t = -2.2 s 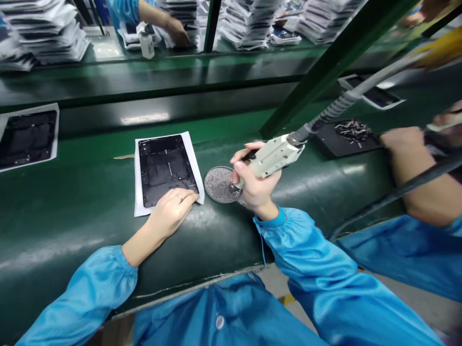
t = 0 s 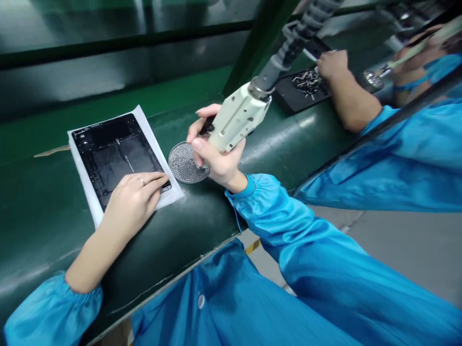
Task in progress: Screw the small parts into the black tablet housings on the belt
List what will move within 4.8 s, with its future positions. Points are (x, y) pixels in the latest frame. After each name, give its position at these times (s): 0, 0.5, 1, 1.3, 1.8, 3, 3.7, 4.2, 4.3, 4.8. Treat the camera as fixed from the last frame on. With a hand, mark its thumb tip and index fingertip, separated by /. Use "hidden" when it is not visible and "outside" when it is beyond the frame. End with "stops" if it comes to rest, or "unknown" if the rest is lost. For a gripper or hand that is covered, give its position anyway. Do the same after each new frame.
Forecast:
pale green electric screwdriver: (237, 118) (241, 118) (236, 120) (206, 111) (185, 125) (188, 128) (184, 138) (178, 140) stops
left hand: (158, 187)/(167, 182) (154, 198)/(167, 190) (161, 191)/(167, 184) (161, 187)/(164, 185) (153, 182)/(152, 175) (161, 183)/(164, 181) (158, 183)/(160, 182) (157, 204)/(160, 194) (159, 206)/(162, 194) (164, 207)/(167, 191)
right hand: (192, 141)/(195, 115) (192, 142)/(200, 117) (188, 145)/(202, 115) (154, 142)/(165, 113) (133, 149)/(149, 117) (141, 147)/(150, 120) (142, 153)/(145, 130) (135, 163)/(141, 139) (135, 162)/(143, 138) (138, 165)/(144, 140)

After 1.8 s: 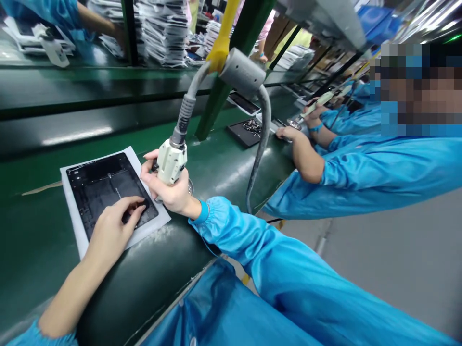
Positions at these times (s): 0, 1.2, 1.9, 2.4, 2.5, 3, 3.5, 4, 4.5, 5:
pale green electric screwdriver: (170, 162) (172, 164) (170, 171) (165, 172) (167, 173) (166, 173) (164, 172) (161, 170) (183, 157) (180, 160)
left hand: (144, 208)/(142, 203) (150, 210)/(153, 208) (148, 210)/(150, 209) (147, 229)/(150, 220) (149, 231)/(152, 220) (154, 233)/(156, 217) stops
right hand: (133, 180)/(144, 157) (140, 179)/(145, 160) (139, 183)/(141, 166) (134, 190)/(138, 173) (134, 189)/(139, 172) (135, 192)/(140, 174) (131, 194)/(139, 179) (132, 192)/(139, 173) (157, 175)/(161, 157) (154, 179)/(161, 161)

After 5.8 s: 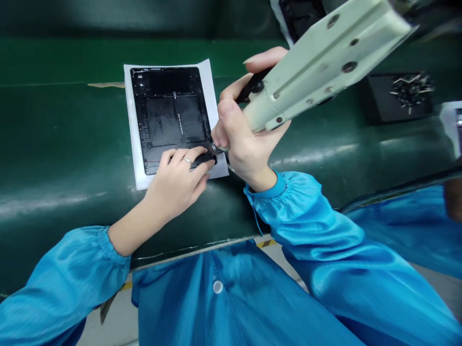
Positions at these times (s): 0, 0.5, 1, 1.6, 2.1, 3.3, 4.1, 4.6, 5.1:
pale green electric screwdriver: (318, 65) (296, 78) (273, 83) (374, 70) (296, 98) (370, 69) (414, 65) (458, 64) outside
black tablet housing on white sheet: (173, 118) (170, 121) (174, 119) (176, 100) outside outside outside stops
left hand: (204, 173)/(212, 164) (205, 173)/(212, 164) (145, 154)/(126, 155) (122, 145)/(99, 131) (79, 1)/(57, 8) (100, 63)/(99, 57) (130, 62)/(131, 47) (234, 152)/(237, 146) (237, 152)/(238, 154)
right hand: (223, 106)/(247, 72) (213, 113)/(228, 86) (201, 122)/(224, 69) (288, 89)/(330, 40) (252, 102)/(264, 74) (301, 81)/(296, 74) (312, 85)/(318, 66) (358, 71)/(365, 54) (349, 81)/(359, 64)

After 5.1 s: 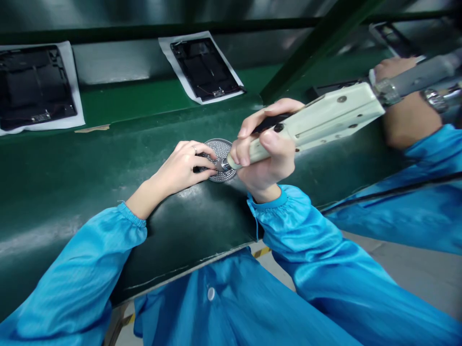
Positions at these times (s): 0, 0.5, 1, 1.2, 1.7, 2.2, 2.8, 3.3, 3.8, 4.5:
pale green electric screwdriver: (321, 119) (313, 122) (297, 123) (297, 125) (309, 126) (320, 124) (326, 125) (328, 126) (329, 127) (325, 127)
left hand: (214, 171)/(216, 173) (212, 162)/(214, 156) (190, 144)/(197, 142) (204, 151)/(207, 151) (211, 164)/(211, 164) (213, 168)/(212, 167) (214, 173)/(215, 173) (214, 172)/(216, 173) (214, 172)/(216, 174) (214, 173)/(217, 170)
right hand: (262, 130)/(270, 115) (252, 128)/(259, 116) (250, 123)/(253, 113) (255, 123)/(251, 112) (269, 123)/(260, 112) (268, 126)/(265, 113) (264, 137)/(266, 118) (264, 138)/(273, 121) (264, 136)/(267, 119) (269, 134)/(273, 117)

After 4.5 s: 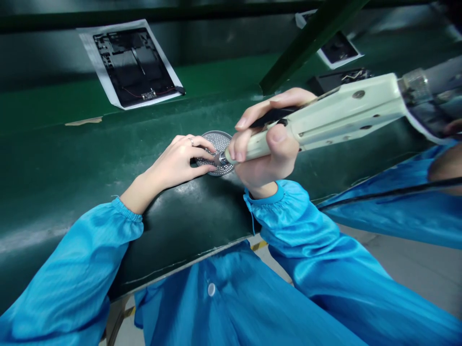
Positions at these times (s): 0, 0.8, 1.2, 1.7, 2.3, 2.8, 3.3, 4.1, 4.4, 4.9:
pale green electric screwdriver: (336, 115) (334, 117) (329, 119) (332, 119) (327, 120) (314, 122) (308, 125) (313, 116) (317, 116) (305, 124)
black tablet housing on white sheet: (134, 65) (134, 65) (134, 65) (98, 70) (83, 67) (61, 62) (74, 109) (156, 165) (162, 163) (164, 170)
left hand: (213, 168)/(215, 165) (214, 165)/(215, 151) (190, 136)/(192, 133) (149, 114)/(144, 107) (151, 114)/(143, 103) (148, 114)/(139, 95) (161, 159)/(166, 146) (193, 194)/(201, 188) (195, 194)/(202, 188) (188, 186)/(199, 185)
right hand: (272, 124)/(277, 106) (268, 123)/(274, 107) (269, 131)/(276, 107) (268, 129)/(276, 109) (264, 130)/(272, 111) (257, 134)/(266, 113) (254, 134)/(263, 113) (254, 129)/(252, 110) (257, 129)/(257, 110) (260, 127)/(254, 113)

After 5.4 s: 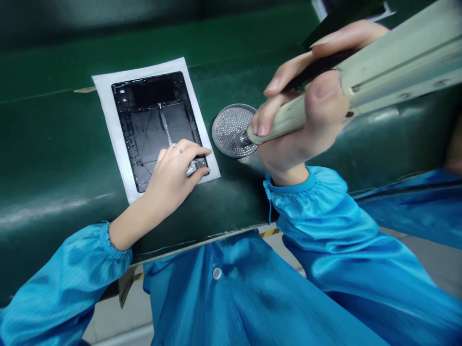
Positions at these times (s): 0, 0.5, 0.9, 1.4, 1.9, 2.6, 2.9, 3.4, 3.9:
pale green electric screwdriver: (379, 75) (325, 120) (309, 130) (295, 124) (268, 138) (265, 133) (264, 131) (263, 129) (331, 84)
left hand: (201, 168)/(208, 156) (211, 171)/(210, 169) (211, 169)/(212, 168) (206, 194)/(206, 171) (210, 199)/(211, 174) (208, 195)/(211, 175) (208, 195)/(209, 176) (203, 188)/(206, 173) (200, 188)/(206, 167)
right hand: (331, 73)/(314, 60) (287, 120)/(288, 96) (280, 126)/(282, 106) (238, 138)/(243, 106) (224, 114)/(215, 85) unknown

